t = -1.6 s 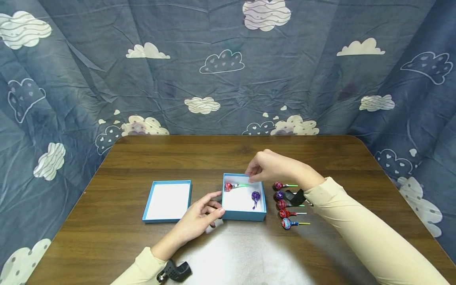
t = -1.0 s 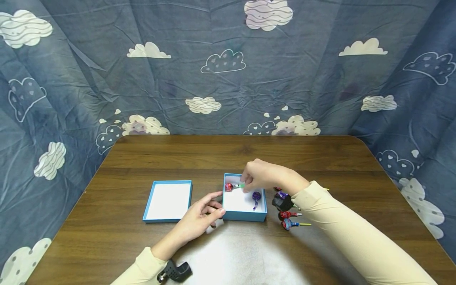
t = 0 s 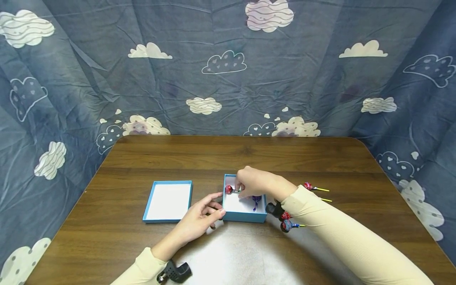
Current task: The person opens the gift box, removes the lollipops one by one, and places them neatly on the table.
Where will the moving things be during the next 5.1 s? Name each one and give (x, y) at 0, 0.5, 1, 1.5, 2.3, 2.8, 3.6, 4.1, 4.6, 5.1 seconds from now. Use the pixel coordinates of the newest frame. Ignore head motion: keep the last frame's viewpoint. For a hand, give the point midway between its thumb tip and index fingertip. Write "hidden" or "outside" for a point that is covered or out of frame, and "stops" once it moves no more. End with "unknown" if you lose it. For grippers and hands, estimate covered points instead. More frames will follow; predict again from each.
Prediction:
red lollipop with green stick: (231, 189) (232, 192) (232, 192) (231, 191) (231, 193) (233, 192) (249, 187) (261, 185) (274, 184) (286, 184)
right hand: (246, 195) (247, 197) (248, 193) (246, 196) (247, 193) (250, 192) (266, 187) (276, 187) (289, 186) (301, 187)

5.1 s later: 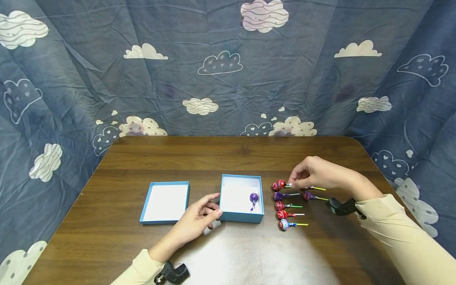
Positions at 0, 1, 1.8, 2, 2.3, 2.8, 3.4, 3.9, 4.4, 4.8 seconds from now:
red lollipop with green stick: (283, 184) (311, 198) (314, 206) stops
right hand: (297, 187) (323, 201) (324, 209) (324, 208) (323, 207) (323, 204) (313, 192) (292, 184) (273, 187) (266, 191)

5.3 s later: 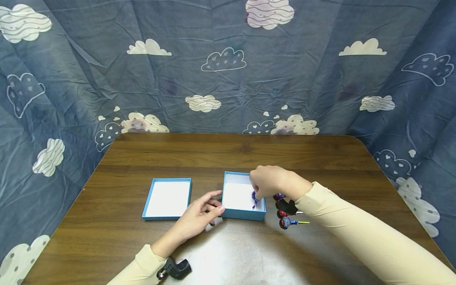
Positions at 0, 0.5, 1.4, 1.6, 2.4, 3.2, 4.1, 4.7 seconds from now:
purple lollipop: (254, 197) (249, 194) (239, 191) (237, 194) (233, 194) (240, 183) (264, 177) (281, 181)
right hand: (268, 192) (262, 191) (254, 188) (252, 191) (247, 192) (254, 186) (276, 180) (292, 184)

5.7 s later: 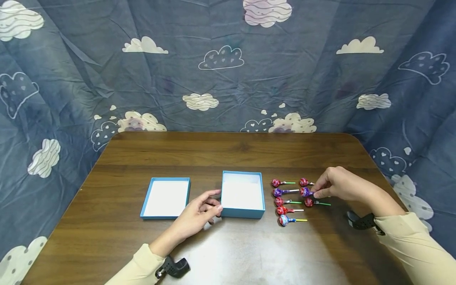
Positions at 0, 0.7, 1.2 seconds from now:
purple lollipop: (306, 192) (315, 212) (313, 212)
right hand: (318, 196) (329, 215) (326, 216)

